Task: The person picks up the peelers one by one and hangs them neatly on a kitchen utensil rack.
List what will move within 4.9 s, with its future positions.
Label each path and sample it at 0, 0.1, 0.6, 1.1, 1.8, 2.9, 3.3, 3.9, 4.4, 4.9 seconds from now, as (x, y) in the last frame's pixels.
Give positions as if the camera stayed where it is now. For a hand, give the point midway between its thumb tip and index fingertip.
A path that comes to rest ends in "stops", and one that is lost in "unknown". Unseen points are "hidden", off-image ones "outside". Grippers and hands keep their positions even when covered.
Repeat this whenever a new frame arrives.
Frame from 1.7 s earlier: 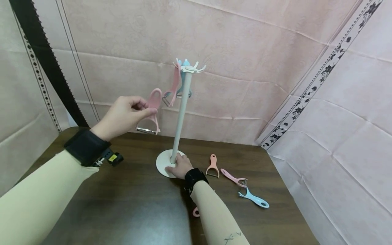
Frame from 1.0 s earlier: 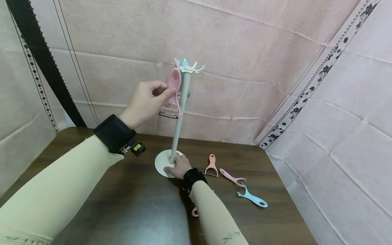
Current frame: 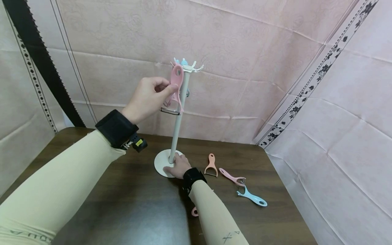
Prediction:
pink peeler: (195, 212) (195, 212) (195, 212) (195, 212) (195, 212) (204, 208) (205, 206) (205, 202) (203, 200) (210, 153)
left hand: (174, 89) (175, 89) (175, 90) (171, 93) (154, 115) (173, 157) (174, 160) stops
right hand: (166, 163) (166, 163) (166, 163) (166, 163) (168, 164) (200, 197) (204, 205) (205, 206) (205, 202) (210, 157)

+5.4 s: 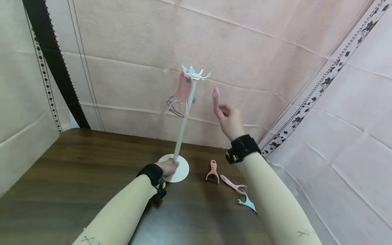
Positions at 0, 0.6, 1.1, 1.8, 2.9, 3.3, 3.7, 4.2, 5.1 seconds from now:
pink peeler: (216, 104) (207, 81) (207, 81) (204, 83) (199, 88) stops
right hand: (215, 109) (206, 87) (205, 87) (202, 89) (200, 100) (207, 129) (215, 161) (216, 170) (209, 170)

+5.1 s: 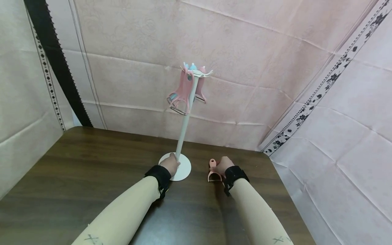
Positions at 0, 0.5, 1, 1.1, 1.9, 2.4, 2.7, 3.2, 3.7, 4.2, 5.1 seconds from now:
orange peeler: (213, 170) (217, 173) (222, 150) (222, 143) (220, 97) (215, 83) (213, 82) (209, 86) (207, 87) (207, 89) (205, 91)
right hand: (212, 169) (216, 171) (220, 149) (220, 142) (217, 96) (212, 84) (210, 83) (206, 85) (204, 91) (203, 93) (224, 137)

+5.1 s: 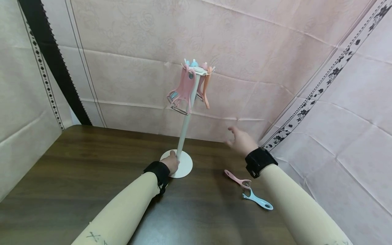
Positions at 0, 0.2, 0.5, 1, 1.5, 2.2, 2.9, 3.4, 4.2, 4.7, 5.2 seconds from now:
pink peeler: (238, 180) (238, 180) (238, 180) (236, 179) (236, 179) (236, 178) (234, 177) (232, 155) (225, 112) (220, 90) (213, 89)
right hand: (225, 134) (228, 151) (232, 166) (236, 179) (236, 179) (234, 179) (231, 176) (229, 156) (224, 108) (219, 86) (213, 84)

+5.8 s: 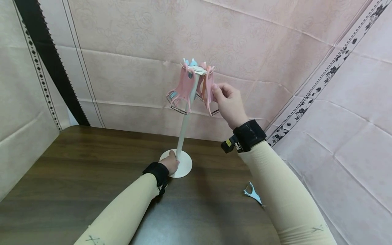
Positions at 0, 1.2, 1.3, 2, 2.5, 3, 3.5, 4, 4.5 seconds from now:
light blue peeler: (255, 195) (255, 195) (255, 195) (259, 197) (259, 196) (259, 183) (255, 157) (253, 144) (239, 126)
right hand: (210, 88) (242, 173) (246, 180) (260, 202) (260, 203) (256, 188) (253, 162) (250, 141) (234, 120)

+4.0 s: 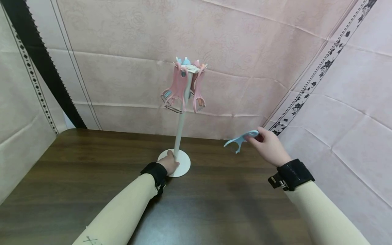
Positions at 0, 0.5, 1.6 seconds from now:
light blue peeler: (241, 140) (225, 122) (207, 102)
right hand: (246, 138) (229, 117) (210, 94)

